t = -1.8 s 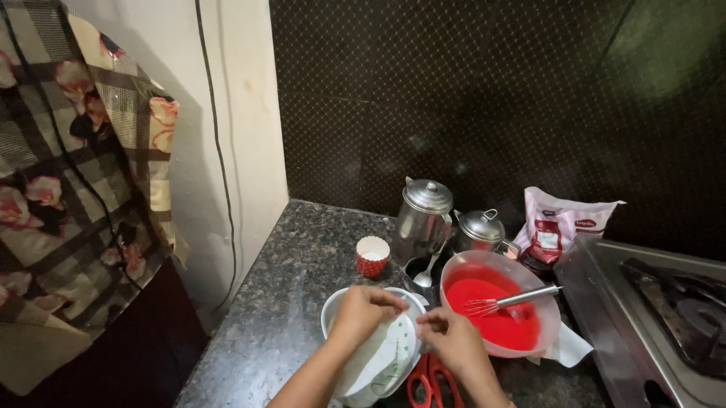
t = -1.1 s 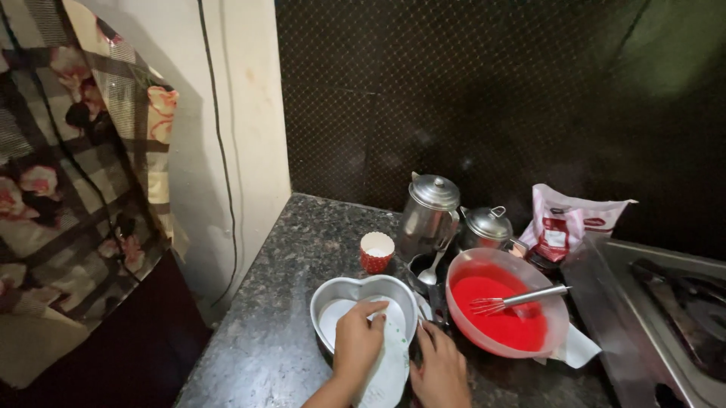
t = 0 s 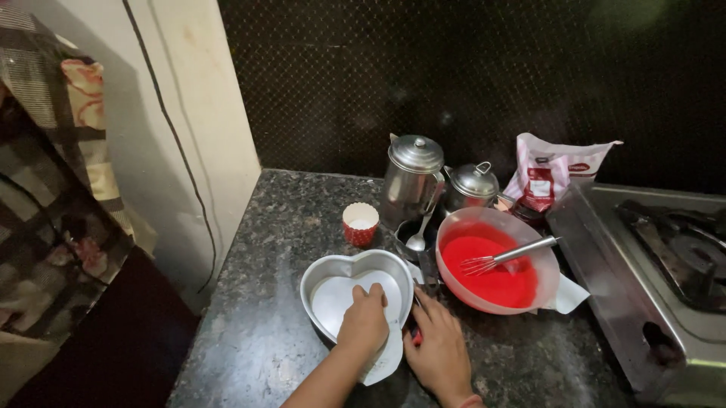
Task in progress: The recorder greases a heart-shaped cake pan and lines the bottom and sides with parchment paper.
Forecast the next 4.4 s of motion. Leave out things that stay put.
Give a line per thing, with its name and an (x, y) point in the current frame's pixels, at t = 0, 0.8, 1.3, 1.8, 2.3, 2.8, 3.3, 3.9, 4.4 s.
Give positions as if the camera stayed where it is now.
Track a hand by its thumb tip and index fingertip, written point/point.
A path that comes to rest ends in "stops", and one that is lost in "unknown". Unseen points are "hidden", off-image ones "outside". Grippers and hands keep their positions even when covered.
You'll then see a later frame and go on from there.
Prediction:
white parchment paper with green print: (387, 338) (386, 341) (369, 329) (360, 318) (367, 336) (373, 349) (364, 334) (376, 338) (378, 336)
left hand: (379, 312)/(380, 300) (375, 312)/(377, 297) (364, 305)/(372, 294) (360, 298)/(364, 290) (360, 291)/(360, 288) (372, 301)/(361, 299) (368, 280)/(354, 276) (386, 286)/(371, 283) (381, 286)/(380, 293)
right hand: (405, 331)/(412, 300) (407, 329)/(406, 303) (394, 326)/(401, 298) (388, 328)/(396, 302) (410, 316)/(411, 298) (416, 327)/(413, 309) (414, 331)/(415, 307) (390, 295)/(390, 292) (390, 296)/(395, 289)

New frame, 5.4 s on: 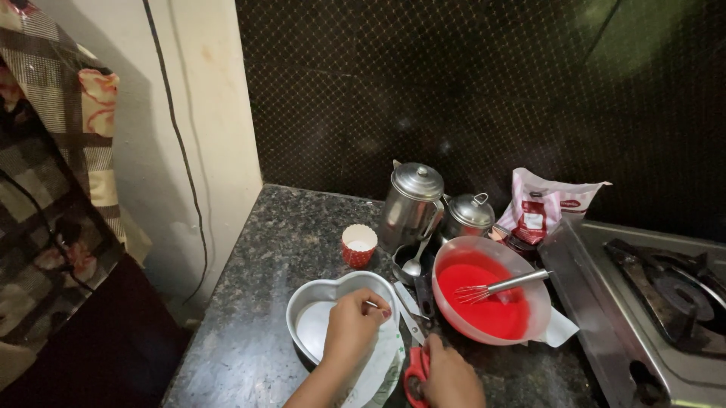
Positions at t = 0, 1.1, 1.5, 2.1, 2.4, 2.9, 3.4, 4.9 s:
white parchment paper with green print: (380, 365) (386, 356) (387, 351) (398, 357) (399, 358) (397, 362) (393, 361) (372, 359)
red-handled scissors: (417, 349) (429, 334) (427, 341) (425, 350) stops
left hand: (381, 313)/(383, 312) (384, 303)/(380, 298) (380, 301)/(378, 295) (390, 303)/(392, 298) (392, 303)/(393, 297) (393, 308)/(391, 295) (391, 310)/(390, 293) (379, 314)/(395, 306)
right hand: (418, 386)/(427, 351) (438, 342)/(430, 336) unknown

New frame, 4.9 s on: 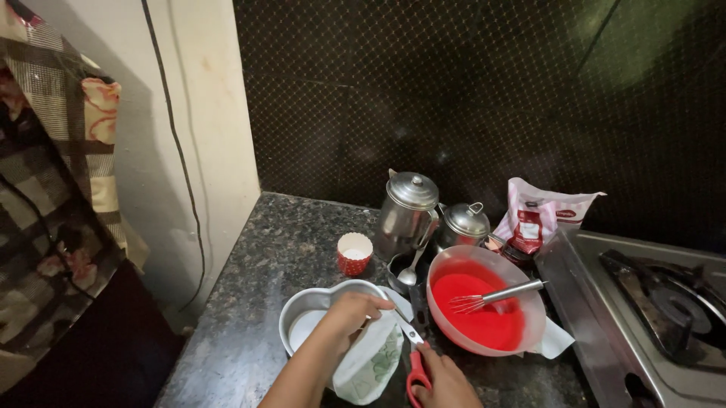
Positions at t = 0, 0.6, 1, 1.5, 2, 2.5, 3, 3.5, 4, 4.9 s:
white parchment paper with green print: (370, 359) (356, 364) (345, 320) (333, 339) (335, 330) (335, 336) (326, 343) (324, 344) (327, 346) (357, 328)
left hand: (377, 315)/(393, 308) (384, 323)/(390, 312) (305, 268)/(302, 266) (315, 320)/(320, 318) (316, 322)/(320, 311) (301, 312)/(308, 294) (300, 306)/(305, 286) (299, 312)/(308, 290) (292, 315)/(302, 293) (332, 238)/(331, 223)
right hand: (416, 391)/(422, 342) (387, 332)/(389, 324) (378, 310)/(392, 301) (360, 332)/(352, 297) (345, 369)/(349, 322) (360, 383)/(325, 326) (359, 385)/(315, 316) (357, 376)/(308, 316) (355, 367)/(318, 333) (387, 284)/(390, 231)

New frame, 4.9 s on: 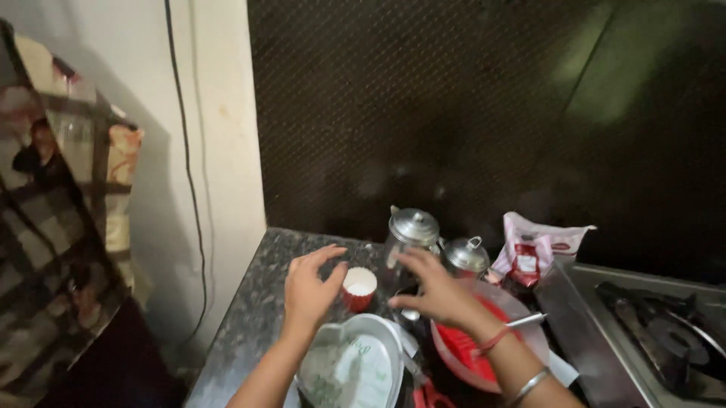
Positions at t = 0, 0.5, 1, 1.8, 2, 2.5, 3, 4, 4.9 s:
tall steel lidded jug: (410, 247) (410, 247) (410, 247) (417, 248) (416, 247) (417, 248) (416, 248) (410, 233) (398, 235)
steel spoon: (413, 308) (413, 308) (413, 308) (413, 308) (413, 308) (413, 308) (413, 308) (413, 308) (433, 269)
left hand: (339, 266)/(338, 251) (408, 253)/(401, 227) (427, 241)/(420, 197) (423, 253)/(426, 217) (429, 237)/(429, 222) (431, 229)/(428, 232) (431, 228)/(428, 231) (410, 222)/(425, 209) (435, 277)/(434, 268)
right hand: (391, 309)/(393, 258) (441, 256)/(446, 223) (443, 252)/(450, 202) (465, 271)/(476, 252) (468, 267)/(477, 259) (472, 267)/(480, 256) (473, 266)/(481, 254) (471, 261)/(489, 251) (489, 284)/(485, 285)

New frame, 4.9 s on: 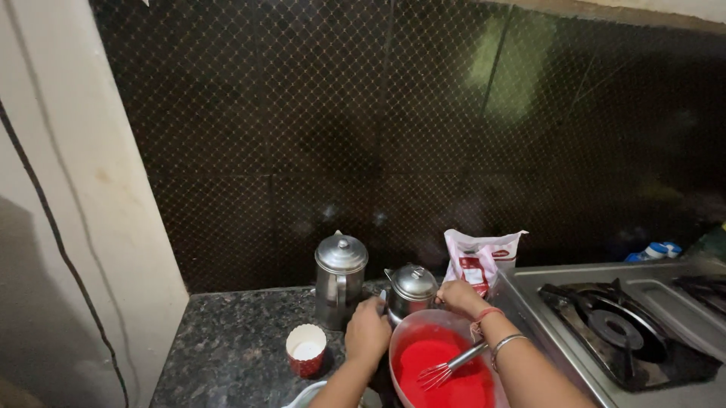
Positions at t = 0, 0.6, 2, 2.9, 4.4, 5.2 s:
small steel oil pot with spout: (412, 291) (412, 291) (408, 275) (404, 280) stops
steel spoon: (381, 306) (379, 314) (342, 304) stops
left hand: (384, 315)/(383, 304) (382, 300)/(377, 296) (321, 290)/(313, 295) (319, 290)/(304, 288) (320, 290)/(311, 292) (322, 293)/(313, 293)
right hand: (444, 299)/(440, 300) (438, 291)/(439, 299) (426, 240)/(431, 251) (410, 253)/(417, 258) (404, 254)/(412, 257) (400, 254)/(408, 255)

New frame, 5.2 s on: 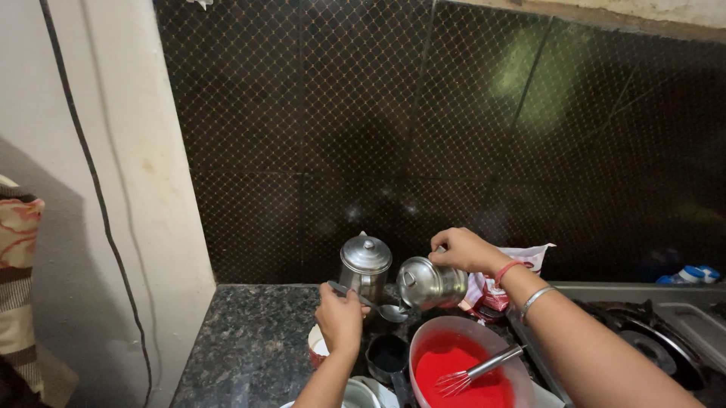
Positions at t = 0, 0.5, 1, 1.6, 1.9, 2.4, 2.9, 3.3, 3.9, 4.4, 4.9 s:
steel spoon: (372, 305) (371, 308) (371, 312) (373, 313) (373, 313) (372, 315) (372, 314) (369, 311) (366, 315) (368, 311) (368, 330)
left hand: (350, 290)/(341, 290) (350, 293)/(337, 291) (348, 298)/(335, 295) (349, 299)/(339, 298) (349, 299)/(341, 299) (349, 301)/(342, 301) (348, 301)/(340, 299) (345, 299)/(338, 302) (341, 302)/(334, 304) (344, 299)/(334, 298) (351, 310)/(347, 308)
right hand: (430, 258)/(438, 259) (428, 259)/(434, 258) (425, 260)/(429, 257) (423, 259)/(427, 254) (423, 260)/(427, 256) (422, 261)/(426, 257) (422, 258)/(425, 254) (437, 255)/(443, 263) (454, 271)/(454, 280) (446, 269)/(447, 264) (371, 319)/(372, 319)

